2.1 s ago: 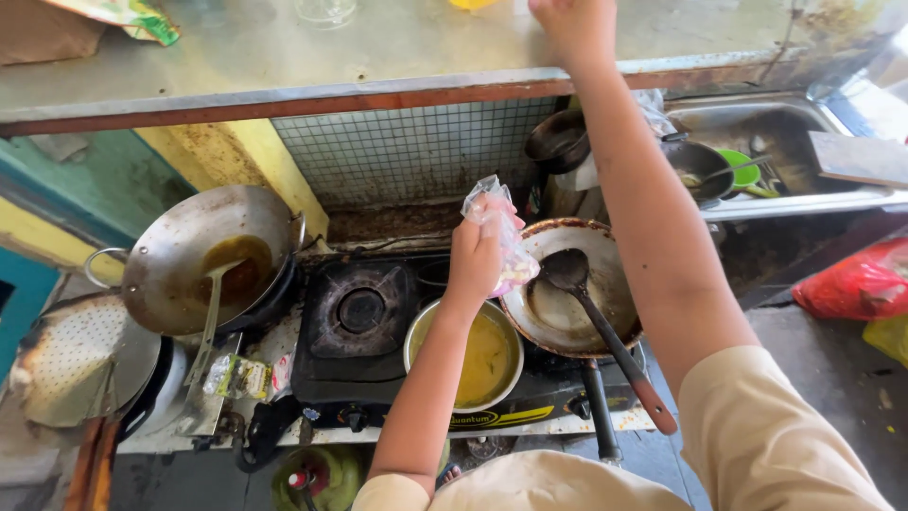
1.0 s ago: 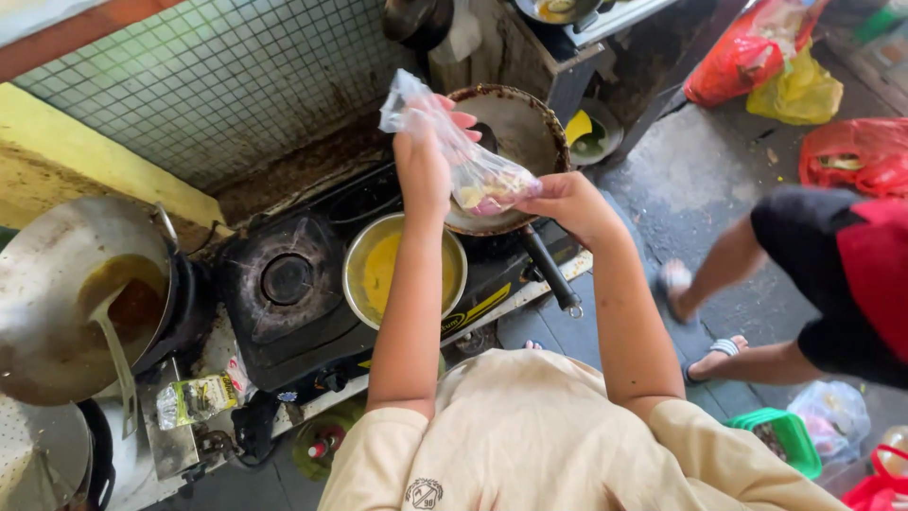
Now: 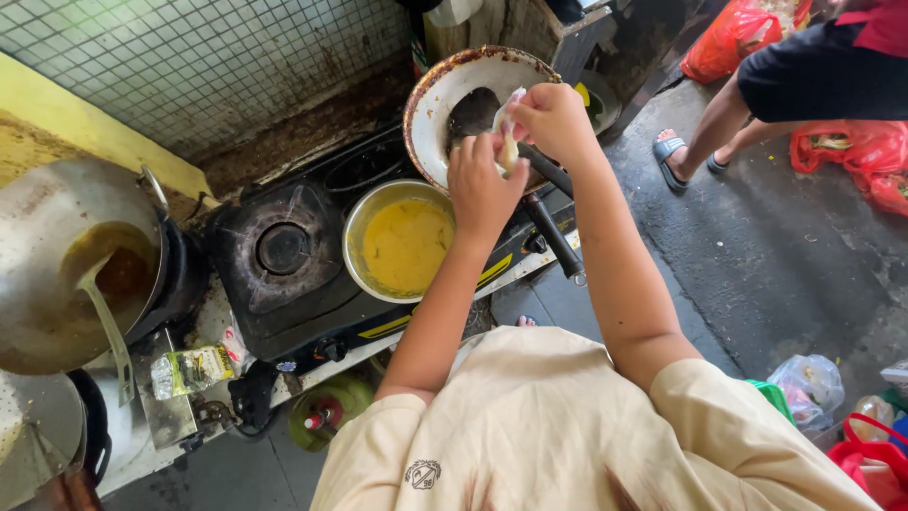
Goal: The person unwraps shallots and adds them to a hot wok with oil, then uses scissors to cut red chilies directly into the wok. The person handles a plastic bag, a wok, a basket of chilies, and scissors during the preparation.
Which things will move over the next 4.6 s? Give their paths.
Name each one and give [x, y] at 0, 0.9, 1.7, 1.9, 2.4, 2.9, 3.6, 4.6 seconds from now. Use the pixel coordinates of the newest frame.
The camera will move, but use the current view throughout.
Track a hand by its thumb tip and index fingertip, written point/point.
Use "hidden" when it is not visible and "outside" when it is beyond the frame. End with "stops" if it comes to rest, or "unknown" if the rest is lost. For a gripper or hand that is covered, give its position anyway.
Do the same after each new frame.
clear plastic bag: [506, 135] [502, 111] [500, 107] [495, 111] [493, 93] [497, 96] [488, 130] [444, 122]
left hand: [520, 164]/[501, 149] [489, 73]/[490, 76] [485, 82]/[497, 67] [485, 83]/[491, 85] [488, 85]/[488, 80] [471, 88]/[487, 83] [478, 106]/[488, 121] [455, 167]/[448, 146]
right hand: [515, 107]/[518, 125] [518, 59]/[511, 62] [514, 69]/[519, 68] [514, 75]/[516, 69] [510, 75]/[514, 72] [516, 71]/[511, 56] [523, 131]/[502, 139] [467, 154]/[473, 137]

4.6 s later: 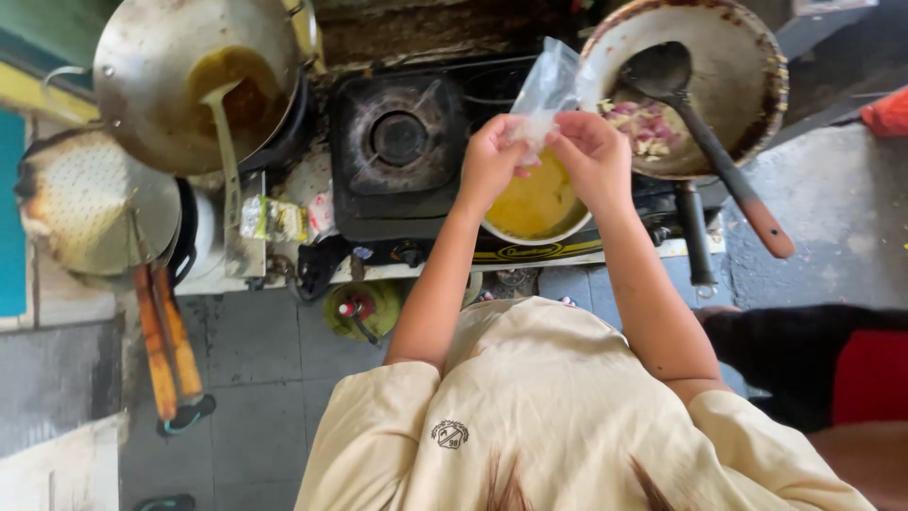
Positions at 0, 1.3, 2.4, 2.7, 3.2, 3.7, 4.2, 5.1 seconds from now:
clear plastic bag: [545, 97] [313, 207] [282, 228] [282, 228] hidden hidden hidden hidden
left hand: [528, 147]/[529, 122] [330, 212]/[312, 201] [549, 168]/[561, 135] [657, 188]/[683, 157] [860, 309]/outside outside outside outside
right hand: [548, 137]/[559, 121] [355, 220]/[347, 201] [556, 158]/[569, 131] [679, 183]/[701, 158] [885, 309]/outside outside outside outside

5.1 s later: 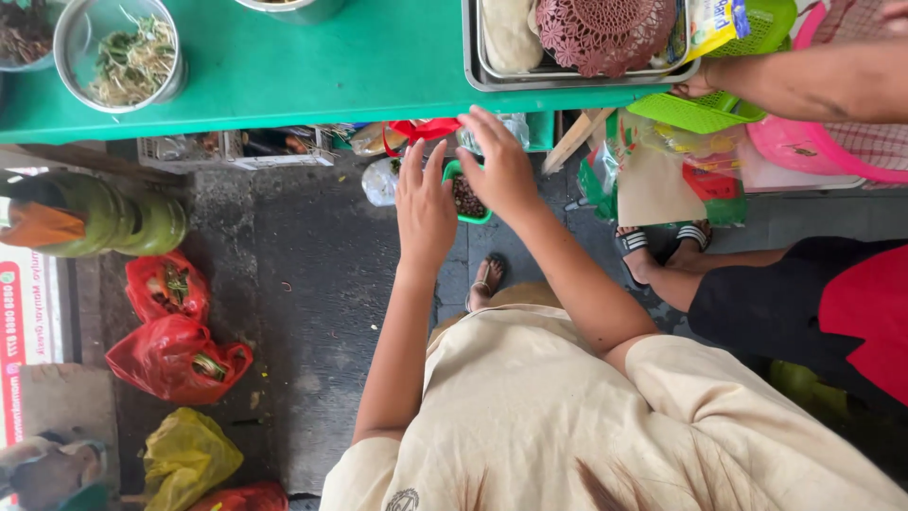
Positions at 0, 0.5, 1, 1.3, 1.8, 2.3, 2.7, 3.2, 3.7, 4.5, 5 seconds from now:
green basket of shallots: [468, 194] [468, 194] [468, 194] [468, 194] [468, 194] [468, 194] [663, 277] [693, 298] [764, 343] [740, 372] [639, 306]
green basket of chilies: hidden hidden hidden hidden hidden hidden hidden [608, 277] [639, 237] [663, 230] [693, 241]
left hand: [450, 183]/[444, 145] [560, 224]/[584, 189] [702, 295]/[745, 289] [711, 333]/[747, 336] [662, 310]/[693, 310] [628, 254]/[655, 242] [598, 241]/[614, 215] [668, 217]/[652, 223] [618, 213]/[617, 198] [622, 192]/[620, 184] [634, 198]/[638, 189]
right hand: [462, 149]/[458, 118] [610, 214]/[633, 192] [763, 360]/[794, 362] [751, 402]/[776, 405] [712, 363]/[740, 368] [673, 309]/[693, 312] [638, 293]/[653, 299] [688, 319]/[693, 319] [738, 365]/[748, 367] [726, 410]/[733, 409] [660, 349]/[675, 354]

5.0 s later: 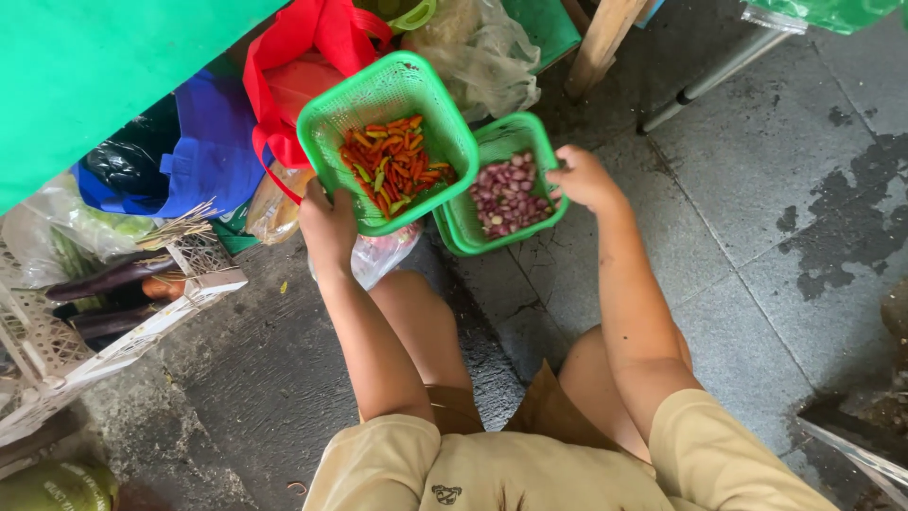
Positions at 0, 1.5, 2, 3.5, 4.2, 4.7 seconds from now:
green basket of shallots: [504, 185] [512, 256] [512, 256] hidden hidden hidden
green basket of chilies: [387, 142] [672, 289] [850, 469] outside outside outside
left hand: [338, 197]/[334, 191] [597, 287]/[595, 251] [716, 410]/[739, 359] outside outside outside
right hand: [542, 171]/[556, 153] [750, 319]/[750, 304] outside outside outside outside

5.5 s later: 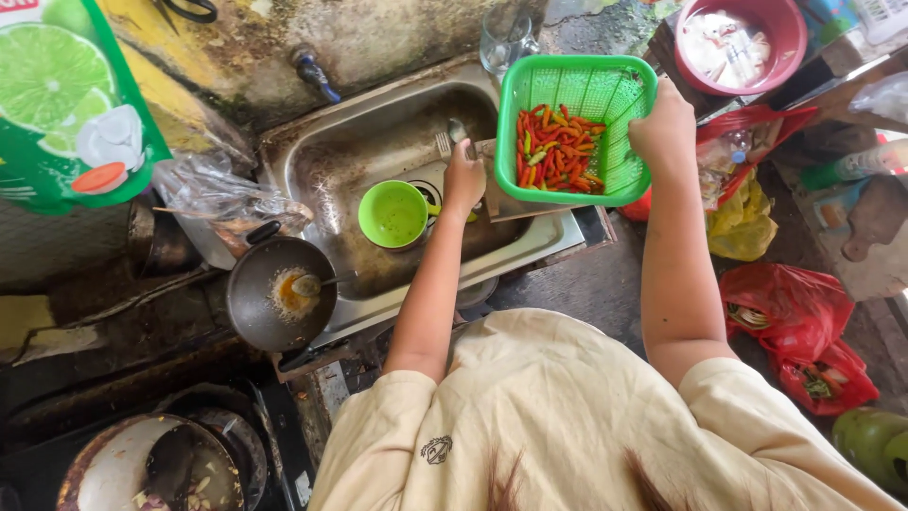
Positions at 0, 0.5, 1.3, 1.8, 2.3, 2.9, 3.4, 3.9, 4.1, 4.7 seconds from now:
black-handled scissors: [187, 7] [187, 7] [187, 7] [219, 26] [243, 60] [377, 108] [456, 94] [551, 66] [567, 66] [566, 87]
flat cutting board: [508, 196] [521, 203] hidden hidden hidden hidden [525, 210] stops
left hand: [477, 160]/[470, 140] [492, 145]/[488, 133] [319, 113]/[296, 79] [292, 118]/[265, 87] [327, 118]/[322, 107] [388, 116]/[402, 104] [459, 103]/[473, 94] [513, 111]/[510, 121] [499, 118]/[507, 128] [489, 121]/[494, 127]
right hand: [647, 125]/[645, 99] [626, 108]/[675, 68] [295, 55]/[294, 39] outside/[248, 7] [269, 12]/[287, 35] [406, 80]/[408, 93] [488, 103]/[526, 72] [557, 99]/[573, 96] [565, 101]/[582, 96] [565, 122]/[575, 115]

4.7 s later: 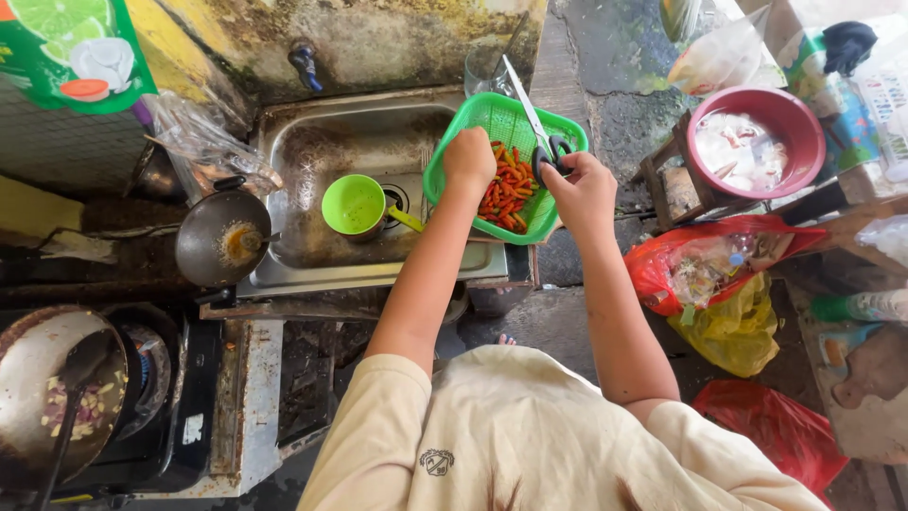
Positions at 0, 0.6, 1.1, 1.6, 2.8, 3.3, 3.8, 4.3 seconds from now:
black-handled scissors: [541, 135] [432, 156] [280, 285] [205, 367] [184, 381] [190, 375] [186, 376] [182, 370]
small green chili: hidden [378, 182] [219, 307] [170, 357] [169, 362] [172, 362] [174, 357] [180, 347]
left hand: [476, 148]/[483, 155] [369, 191]/[369, 181] [214, 317]/[208, 304] [169, 365]/[161, 360] [166, 371]/[163, 365] [171, 369]/[168, 363] [171, 366]/[171, 360] [179, 355]/[178, 350]
right hand: [543, 169]/[557, 166] [455, 196]/[458, 182] [302, 312]/[294, 301] [218, 383]/[245, 382] [187, 392]/[229, 398] [195, 385]/[233, 388] [188, 387]/[232, 390] [187, 382]/[227, 387]

